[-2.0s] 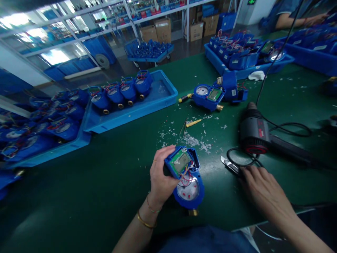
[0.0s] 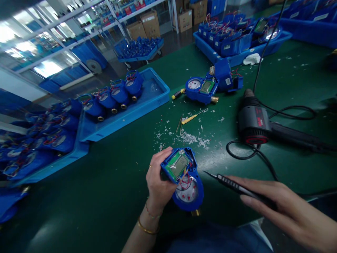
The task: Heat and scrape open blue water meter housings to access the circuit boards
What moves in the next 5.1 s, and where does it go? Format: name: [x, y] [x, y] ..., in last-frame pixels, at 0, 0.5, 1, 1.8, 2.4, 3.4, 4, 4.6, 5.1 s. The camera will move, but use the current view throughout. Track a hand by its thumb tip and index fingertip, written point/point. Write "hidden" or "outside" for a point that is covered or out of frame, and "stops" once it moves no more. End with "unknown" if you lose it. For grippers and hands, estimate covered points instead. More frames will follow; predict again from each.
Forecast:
black utility knife: [240, 189] [221, 176] [211, 168] [208, 168] [207, 164] [211, 160] [215, 159] [219, 163] [223, 160]
left hand: [184, 168]/[172, 153] [180, 167]/[175, 154] [180, 167]/[178, 155] [186, 172]/[179, 154] [185, 172]/[181, 155] [185, 173]/[181, 155] [186, 173]/[182, 154] [186, 173]/[180, 154] [185, 174]/[175, 154]
right hand: [241, 197]/[223, 176] [229, 185]/[212, 165] [224, 175]/[210, 162] [225, 173]/[208, 164] [223, 169]/[208, 164] [217, 169]/[210, 164] [224, 168]/[211, 161] [230, 179]/[210, 162] [230, 169]/[214, 161]

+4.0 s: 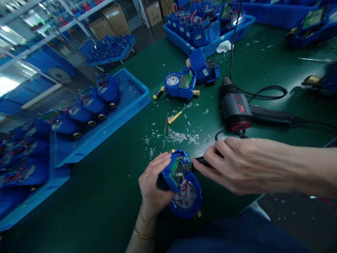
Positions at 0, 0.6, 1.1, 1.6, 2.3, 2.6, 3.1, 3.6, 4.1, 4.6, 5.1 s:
blue water meter with open display housing: [181, 181] [180, 182] [178, 183] [176, 183] [178, 183] [177, 184] [176, 184] [175, 185] stops
black utility knife: [204, 162] [208, 166] [212, 162] [218, 166] [219, 165] [227, 156] [228, 164] [239, 167] stops
left hand: [181, 178]/[172, 161] [180, 177]/[170, 161] [180, 179]/[164, 162] [179, 181]/[160, 163] [181, 180]/[163, 163] [180, 180]/[161, 163] [176, 181]/[159, 165] [177, 181]/[160, 166] [180, 182]/[163, 167] [182, 182]/[165, 167] [181, 182]/[162, 167]
right hand: [215, 168]/[202, 160] [223, 178]/[201, 164] [221, 169]/[205, 161] [236, 169]/[206, 161] [235, 168]/[204, 160] [234, 166]/[220, 148] [228, 169]/[218, 161] [197, 186]/[181, 173] [190, 173]/[184, 166] [186, 171]/[186, 174] [189, 165]/[183, 171]

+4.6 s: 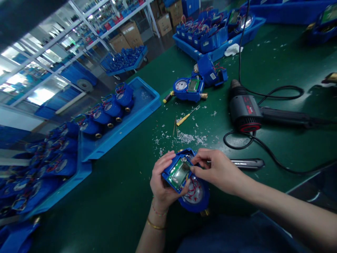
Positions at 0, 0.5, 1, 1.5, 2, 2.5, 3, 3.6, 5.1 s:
blue water meter with open display housing: [184, 180] [183, 181] [185, 180] [184, 180] [188, 180] [189, 179] [192, 179] [188, 178] [183, 179]
left hand: [189, 178]/[173, 162] [187, 177]/[170, 161] [190, 177]/[172, 160] [189, 177]/[170, 160] [191, 177]/[178, 157] [194, 176]/[183, 155] [194, 177]/[186, 156] [192, 177]/[179, 153] [186, 184]/[172, 157]
right hand: [192, 168]/[193, 170] [196, 161]/[190, 168] [193, 162]/[190, 163] [211, 154]/[197, 149] [206, 168]/[194, 166] [218, 165]/[201, 165] [211, 164]/[199, 165] [240, 160]/[247, 162] [203, 169]/[194, 162]

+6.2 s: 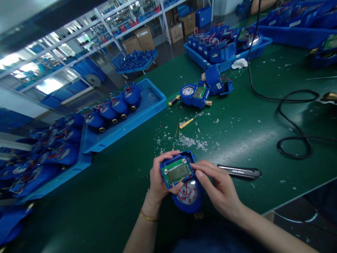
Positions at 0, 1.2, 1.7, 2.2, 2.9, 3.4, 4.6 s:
left hand: [186, 186]/[172, 158] [190, 186]/[175, 157] [193, 183]/[177, 158] [192, 181]/[183, 161] [188, 176]/[182, 162] [182, 174]/[178, 164] [188, 172]/[173, 150]
right hand: [197, 173]/[186, 166] [198, 171]/[189, 166] [195, 174]/[189, 169] [197, 176]/[191, 173] [204, 179]/[193, 173] [203, 180]/[199, 177] [288, 119]/[283, 110]

